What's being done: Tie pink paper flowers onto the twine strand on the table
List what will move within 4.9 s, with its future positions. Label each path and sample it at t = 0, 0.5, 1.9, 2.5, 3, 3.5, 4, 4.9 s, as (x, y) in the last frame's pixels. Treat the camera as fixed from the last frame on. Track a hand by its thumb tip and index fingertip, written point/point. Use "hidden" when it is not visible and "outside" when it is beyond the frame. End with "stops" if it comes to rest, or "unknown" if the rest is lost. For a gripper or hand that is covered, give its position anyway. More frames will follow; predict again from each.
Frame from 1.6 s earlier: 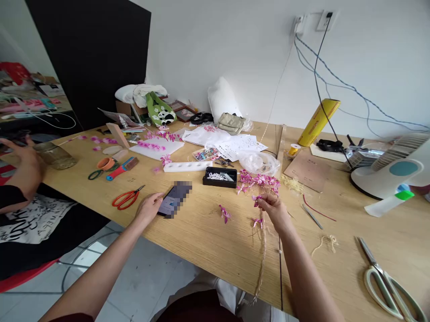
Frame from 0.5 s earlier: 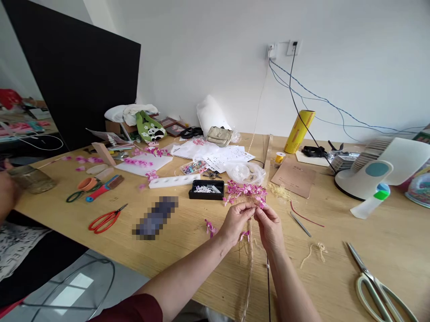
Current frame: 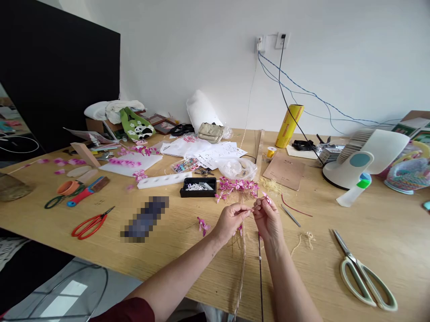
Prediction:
thin twine strand with pink paper flowers: (255, 207) (250, 209) (221, 211) (215, 209) (236, 202) (236, 193) (240, 206) (254, 224)
left hand: (252, 212)/(254, 211) (246, 209)/(252, 216) (191, 223)/(192, 226) (207, 207)/(210, 200) (232, 209)/(235, 196) (229, 194)/(232, 201) (238, 204)/(234, 212) (256, 210)/(252, 214)
right hand: (263, 200)/(263, 201) (256, 203)/(256, 206) (220, 211)/(220, 215) (218, 208)/(218, 209) (242, 197)/(244, 201) (241, 189)/(242, 192) (244, 214)/(241, 210) (260, 228)/(260, 234)

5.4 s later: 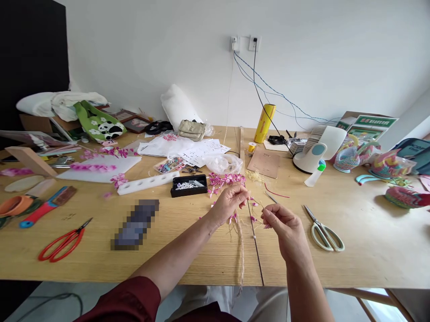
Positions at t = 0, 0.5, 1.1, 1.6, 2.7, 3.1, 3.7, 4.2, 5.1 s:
thin twine strand with pink paper flowers: (257, 207) (261, 211) (260, 212) (263, 210) (260, 211) (258, 214) (262, 213) (262, 217) (264, 220)
left hand: (249, 191)/(248, 200) (261, 206)/(258, 207) (260, 205)/(255, 207) (257, 207)/(255, 209) (245, 193)/(256, 201) (259, 205)/(253, 210) (255, 212)/(254, 213) (265, 217)/(262, 217) (265, 216)/(264, 218)
right hand: (264, 210)/(263, 216) (267, 214)/(266, 221) (265, 218)/(265, 224) (271, 217)/(269, 222) (265, 218)/(265, 224) (265, 221)/(263, 224) (270, 220)/(269, 224) (267, 220)/(264, 223) (265, 220)/(264, 228)

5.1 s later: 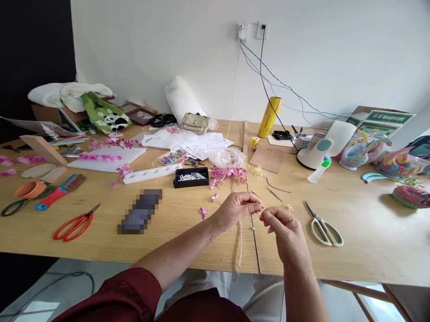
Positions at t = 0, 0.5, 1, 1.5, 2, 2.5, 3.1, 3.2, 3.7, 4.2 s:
thin twine strand with pink paper flowers: (263, 211) (261, 211) (259, 221) (256, 219) (257, 217) (252, 216) (256, 207) (256, 207) (258, 208) (255, 217)
left hand: (264, 207)/(263, 209) (262, 202)/(264, 204) (258, 197)/(262, 198) (264, 207)/(258, 209) (255, 203)/(256, 205) (251, 201)/(252, 208) (250, 194)/(248, 198) (249, 192)/(247, 195) (261, 203)/(260, 206) (257, 201)/(260, 203)
right hand: (264, 211)/(263, 219) (261, 211)/(261, 215) (263, 216)/(263, 224) (254, 216)/(257, 222) (257, 214)/(260, 221) (253, 213)/(257, 222) (259, 211)/(257, 216) (260, 212)/(259, 216) (261, 212)/(261, 217) (257, 213)/(259, 219)

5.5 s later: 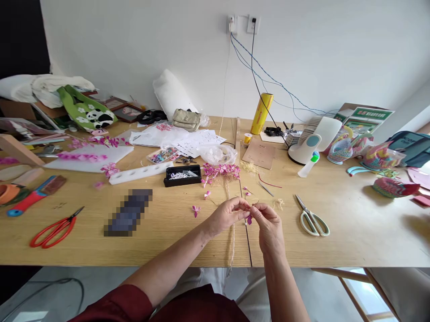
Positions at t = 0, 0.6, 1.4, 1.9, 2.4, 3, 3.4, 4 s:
thin twine strand with pink paper flowers: (250, 213) (249, 208) (238, 202) (221, 205) (223, 205) stops
left hand: (251, 213)/(252, 211) (249, 213)/(251, 211) (239, 203)/(238, 204) (199, 189)/(201, 191) (184, 202)/(185, 206) (179, 201)/(184, 204) (183, 198)/(189, 198) (208, 209)/(213, 207)
right hand: (252, 207)/(253, 212) (251, 206)/(252, 209) (248, 196)/(248, 200) (248, 200)/(250, 204) (256, 211)/(256, 213) (257, 212)/(257, 214) (265, 214)/(263, 211) (261, 215)/(257, 216)

